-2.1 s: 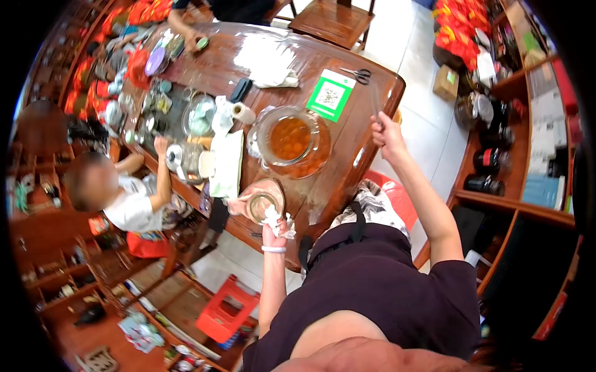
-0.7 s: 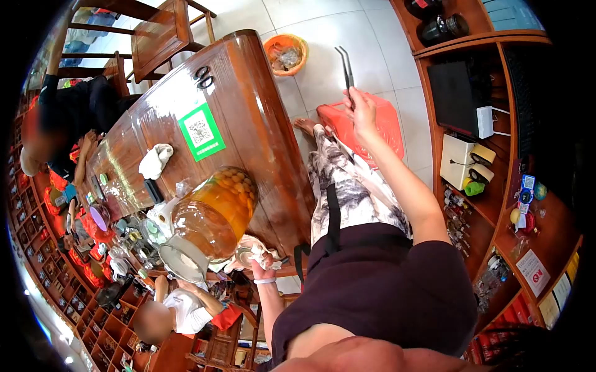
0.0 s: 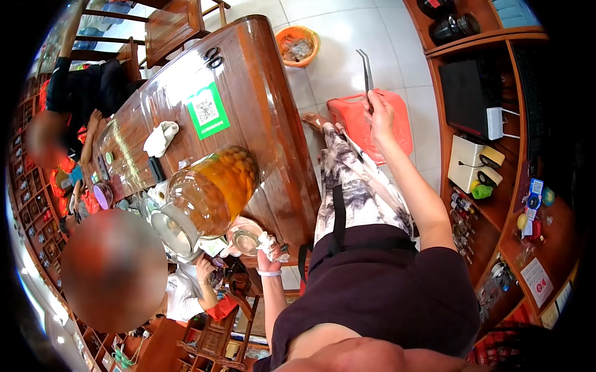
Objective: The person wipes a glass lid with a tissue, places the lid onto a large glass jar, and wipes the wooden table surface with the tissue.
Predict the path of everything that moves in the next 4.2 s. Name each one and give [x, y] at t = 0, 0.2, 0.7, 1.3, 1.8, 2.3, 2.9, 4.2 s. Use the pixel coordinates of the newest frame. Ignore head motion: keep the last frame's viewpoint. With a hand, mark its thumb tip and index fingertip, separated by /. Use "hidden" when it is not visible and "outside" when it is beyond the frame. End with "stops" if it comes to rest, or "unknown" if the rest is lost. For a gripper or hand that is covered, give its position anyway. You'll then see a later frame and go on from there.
long metal tweezers: [367, 76] [356, 81] [240, 146] [233, 224] [233, 235] [126, 278] hidden hidden
crumpled white tissue: [269, 246] [268, 243] [288, 258] [261, 233] [244, 246] [229, 240] [254, 263] [250, 260]
left hand: [263, 239]/[266, 238] [264, 238]/[266, 237] [284, 253]/[285, 249] [259, 228]/[259, 221] [244, 245]/[243, 238] [232, 239]/[228, 234] [255, 262]/[252, 256] [252, 259]/[249, 252]
right hand: [371, 92]/[366, 98] [366, 95]/[363, 104] [281, 117]/[281, 123] [273, 193]/[275, 185] [269, 210]/[270, 201] [161, 219]/[149, 215] [170, 237]/[167, 233] [173, 236]/[171, 231]

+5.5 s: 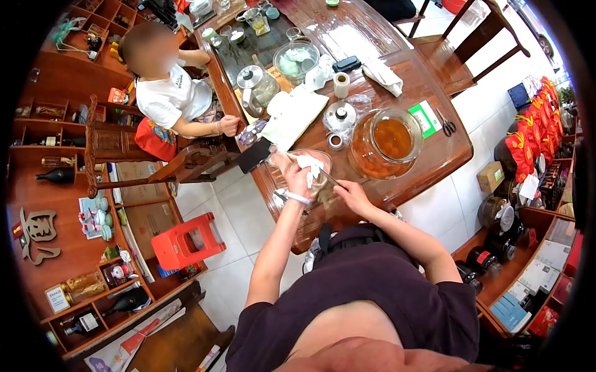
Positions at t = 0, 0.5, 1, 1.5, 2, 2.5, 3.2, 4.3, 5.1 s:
long metal tweezers: [331, 179] [327, 154] [320, 151] [318, 163] [318, 163] [318, 163] hidden hidden [321, 147]
crumpled white tissue: [310, 167] [312, 140] [312, 138] [310, 137] [310, 137] [310, 137] [313, 134] [311, 140] [281, 154]
small crumpled white tissue: hidden hidden hidden [341, 200] [336, 187] [337, 173] [342, 181] stops
left hand: [310, 166]/[311, 159] [310, 138]/[312, 137] [307, 135]/[304, 137] [330, 195]/[335, 193] [295, 184]/[290, 183] [297, 183]/[294, 184] [309, 142]/[301, 132] [311, 141]/[311, 135] [278, 155]/[279, 145]
right hand: [336, 188]/[334, 188] [331, 166]/[332, 161] [329, 181]/[330, 165] [337, 196]/[338, 190] [349, 182]/[341, 184] [344, 180]/[344, 176] [319, 154]/[327, 151] [317, 154]/[318, 150] [319, 155]/[323, 145]

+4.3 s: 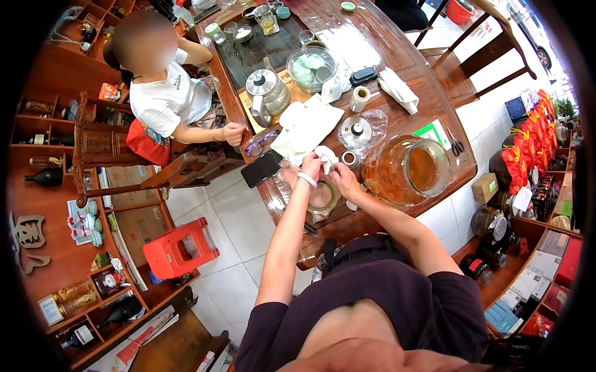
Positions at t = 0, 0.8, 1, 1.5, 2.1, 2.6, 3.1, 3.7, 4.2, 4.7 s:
crumpled white tissue: [325, 156] [298, 174] [322, 194] [424, 228] [453, 199] [455, 174] [440, 230] [406, 236] [399, 233] [400, 230]
left hand: [325, 157]/[326, 151] [296, 175]/[297, 164] [315, 189]/[322, 181] [357, 256]/[360, 257] [358, 252]/[360, 254] [362, 257]/[363, 258] [442, 238]/[444, 223] [407, 229]/[407, 226] [394, 230]/[394, 227] [395, 226]/[397, 222]
right hand: [333, 173]/[334, 168] [336, 174]/[340, 164] [343, 194]/[336, 191] [432, 232]/[428, 230] [456, 200]/[455, 200] [453, 177]/[455, 175] [445, 228]/[445, 225] [506, 250]/[519, 242] [429, 119]/[426, 113] [407, 224]/[403, 217]

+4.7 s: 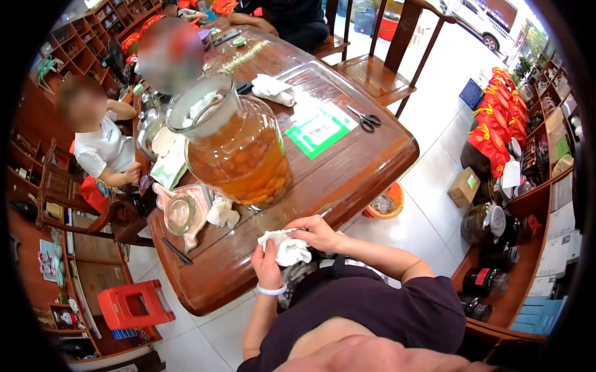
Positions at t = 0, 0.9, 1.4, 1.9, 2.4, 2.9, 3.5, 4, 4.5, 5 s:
crumpled white tissue: [287, 248] [271, 228] [265, 240] [263, 238] [261, 228] [261, 215] [263, 228] [242, 244] [233, 246] [247, 240]
left hand: [270, 240]/[276, 235] [241, 248]/[224, 227] [250, 244]/[256, 236] [240, 247]/[236, 239] [240, 234]/[236, 232] [237, 227]/[242, 220] [250, 233]/[254, 223] [227, 249]/[226, 240] [221, 256]/[220, 246] [233, 247]/[235, 236]
right hand: [291, 235]/[286, 227] [280, 206]/[265, 211] [264, 228]/[257, 225] [276, 214]/[271, 218] [275, 211]/[268, 212] [284, 207]/[272, 205] [279, 218]/[278, 216] [289, 247]/[285, 238] [292, 242]/[292, 241] [408, 188]/[409, 179]

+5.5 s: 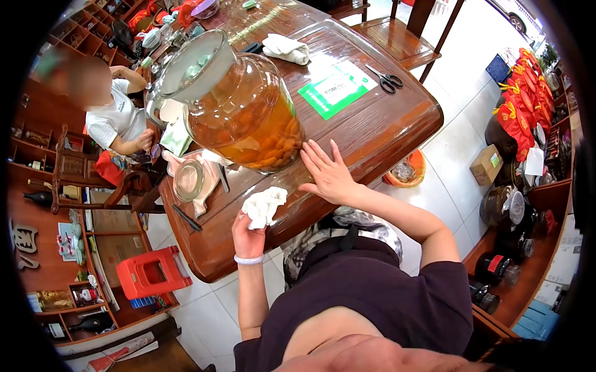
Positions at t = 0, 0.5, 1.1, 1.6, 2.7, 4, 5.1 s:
crumpled white tissue: [264, 206] [260, 212] [283, 204] [292, 207] [293, 212] [312, 209] [277, 203]
left hand: [248, 213]/[252, 200] [246, 218]/[249, 203] [268, 209]/[271, 195] [277, 211]/[278, 201] [277, 216]/[276, 210] [296, 211]/[298, 199] [256, 211]/[258, 205]
right hand: [300, 189]/[304, 151] [353, 171]/[360, 141] [437, 130]/[449, 109] [371, 111]/[373, 97] [350, 107]/[353, 94] [430, 147]/[437, 138] [282, 194]/[279, 195]

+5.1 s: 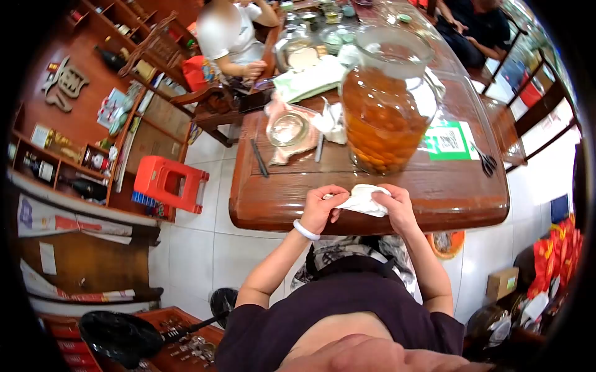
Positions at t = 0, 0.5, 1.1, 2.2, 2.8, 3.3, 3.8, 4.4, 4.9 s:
crumpled white tissue: [364, 200] [353, 177] [246, 149] [268, 155] [312, 148] [322, 150] [325, 153] [304, 156] [310, 190]
round glass lid: [288, 129] [295, 128] [270, 167] [290, 192] [300, 177] [306, 171] [307, 172] [286, 178] [290, 171]
left hand: [344, 195]/[347, 191] [305, 146]/[294, 106] [256, 164]/[260, 141] [261, 191]/[290, 166] [269, 174]/[296, 155] [280, 167]/[298, 155] [275, 164]/[296, 152] [261, 172]/[281, 158] [263, 173]/[280, 155]
right hand: [374, 195]/[369, 195] [367, 188]/[365, 177] [263, 157]/[257, 150] [282, 161]/[279, 160] [322, 159]/[318, 154] [321, 169]/[322, 155] [310, 179]/[325, 156] [300, 195]/[307, 161] [301, 220]/[307, 196]

